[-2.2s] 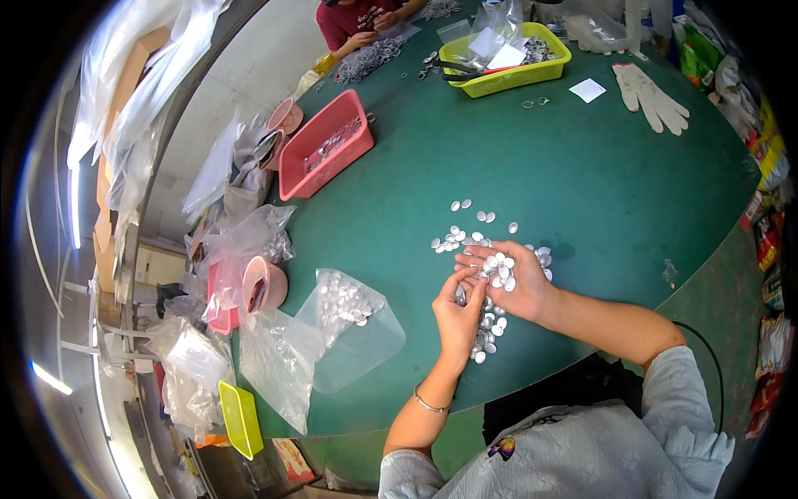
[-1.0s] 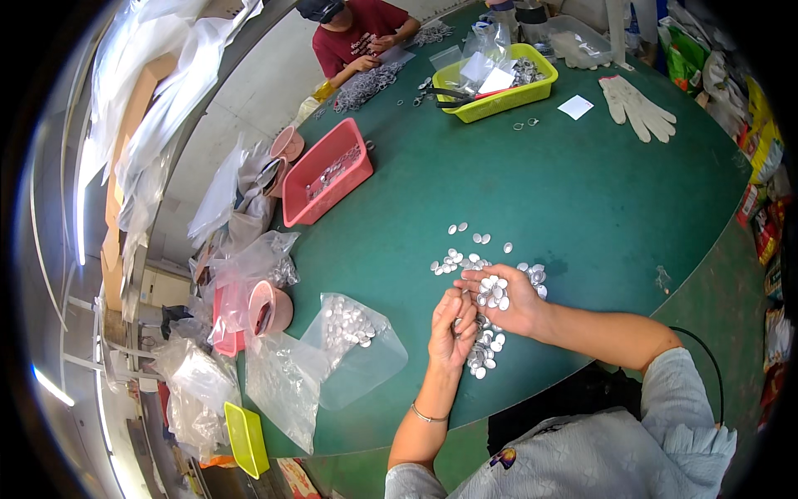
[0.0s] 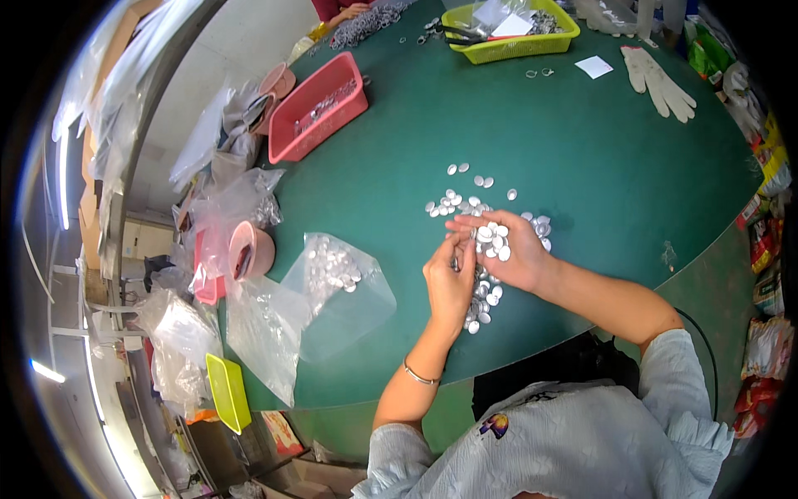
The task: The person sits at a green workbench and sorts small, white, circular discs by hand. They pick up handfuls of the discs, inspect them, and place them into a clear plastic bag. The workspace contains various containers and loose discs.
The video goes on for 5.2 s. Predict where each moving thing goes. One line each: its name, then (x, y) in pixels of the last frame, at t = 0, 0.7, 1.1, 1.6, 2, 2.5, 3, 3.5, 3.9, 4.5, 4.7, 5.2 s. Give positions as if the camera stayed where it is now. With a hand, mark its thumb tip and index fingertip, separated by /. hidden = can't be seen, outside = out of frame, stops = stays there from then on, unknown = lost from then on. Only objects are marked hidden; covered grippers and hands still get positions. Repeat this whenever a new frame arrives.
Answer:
handful of small white discs: (455, 263) (443, 260) (459, 263) (448, 265) (463, 265) (461, 264) (452, 260) (452, 265) (441, 256) (444, 257) (456, 264) (448, 267)
left hand: (471, 242)/(465, 233) (440, 240)/(453, 243) (484, 248)/(474, 236) (441, 244)/(449, 249) (486, 251)/(477, 229) (482, 249)/(477, 237) (468, 241)/(468, 240) (443, 235)/(454, 242) (446, 237)/(459, 238) (450, 236)/(467, 239) (448, 235)/(465, 244) (436, 248)/(443, 253)
right hand: (485, 212)/(457, 218) (496, 201)/(464, 206) (496, 201)/(463, 207) (495, 201)/(464, 207) (488, 209)/(459, 218) (486, 212)/(456, 224) (483, 214)/(461, 223) (476, 222)/(465, 227) (469, 227)/(465, 235) (469, 227)/(470, 236) (468, 229)/(469, 234) (496, 197)/(471, 209)

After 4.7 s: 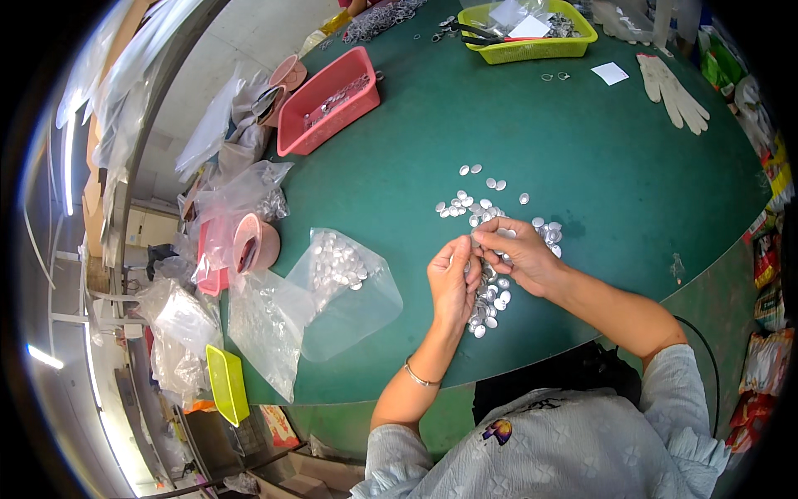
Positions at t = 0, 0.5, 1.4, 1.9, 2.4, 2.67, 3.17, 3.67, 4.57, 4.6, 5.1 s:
handful of small white discs: (504, 254) (507, 236) (501, 245) (505, 240) (504, 239) (507, 240) (504, 238) (504, 247) (499, 250) (500, 248) (497, 265)
handful of small white discs: (465, 267) (457, 270) (465, 270) (469, 269) (468, 269) (476, 268) (461, 267) (479, 269) (472, 265) (472, 265) (444, 260)
left hand: (458, 237)/(475, 247) (446, 250)/(452, 256) (472, 247)/(475, 250) (502, 257)/(494, 246) (473, 243)/(480, 250) (499, 258)/(496, 244) (455, 240)/(473, 245) (499, 255)/(492, 243) (492, 253)/(485, 248) (491, 252)/(485, 248) (462, 239)/(463, 240)
right hand: (479, 233)/(480, 238) (508, 201)/(483, 212) (507, 208)/(472, 214) (513, 202)/(479, 207) (513, 200)/(481, 205) (510, 203)/(478, 210) (509, 205)/(479, 212) (499, 215)/(469, 224) (498, 216)/(467, 225) (498, 216)/(468, 225) (478, 240)/(472, 250)

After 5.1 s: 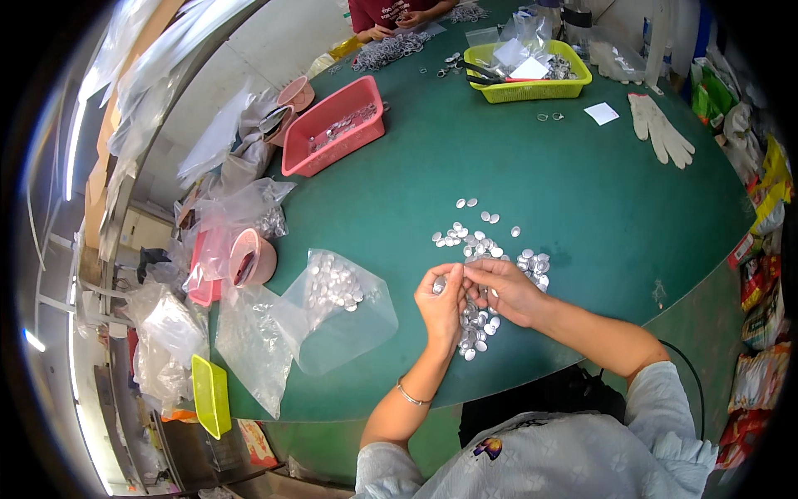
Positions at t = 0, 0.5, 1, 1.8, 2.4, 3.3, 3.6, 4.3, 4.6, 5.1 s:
handful of small white discs: (489, 292) (487, 288) (489, 286) (493, 287) (504, 272) (475, 218) (489, 246) (490, 261) (492, 254) (489, 261)
handful of small white discs: (439, 286) (444, 285) (445, 284) (440, 282) (442, 280) (446, 271) (463, 278) (445, 282) (451, 287) (472, 289)
left hand: (457, 267)/(458, 268) (459, 265)/(466, 264) (462, 266)/(468, 266) (452, 263)/(465, 261) (449, 258)/(464, 256) (458, 253)/(461, 250) (487, 266)/(473, 251) (451, 262)/(466, 267) (464, 265)/(470, 272) (487, 272)/(479, 269)
right hand: (472, 268)/(465, 277) (473, 264)/(472, 279) (475, 261)/(475, 279) (475, 263)/(472, 278) (486, 254)/(483, 262) (464, 195)/(450, 205) (490, 209)/(465, 224) (495, 223)/(463, 237) (504, 217)/(469, 228) (496, 230)/(464, 240)

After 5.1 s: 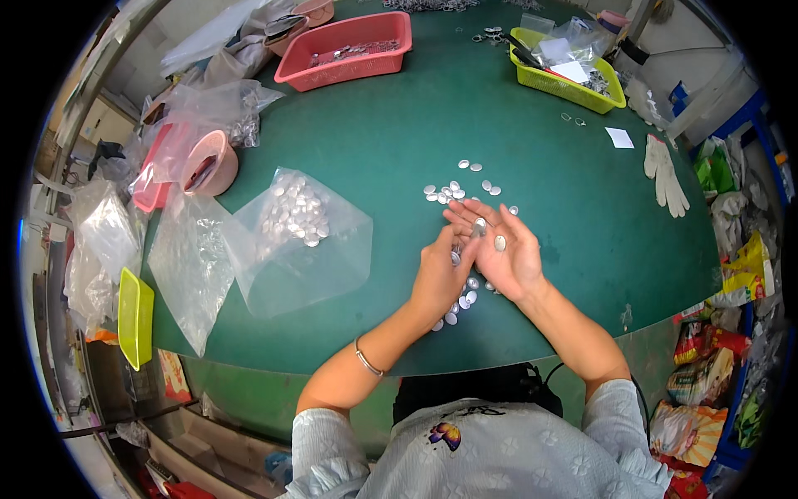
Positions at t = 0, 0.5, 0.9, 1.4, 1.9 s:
handful of small white discs: (455, 256) (448, 245) (445, 241) (450, 248) (451, 249)

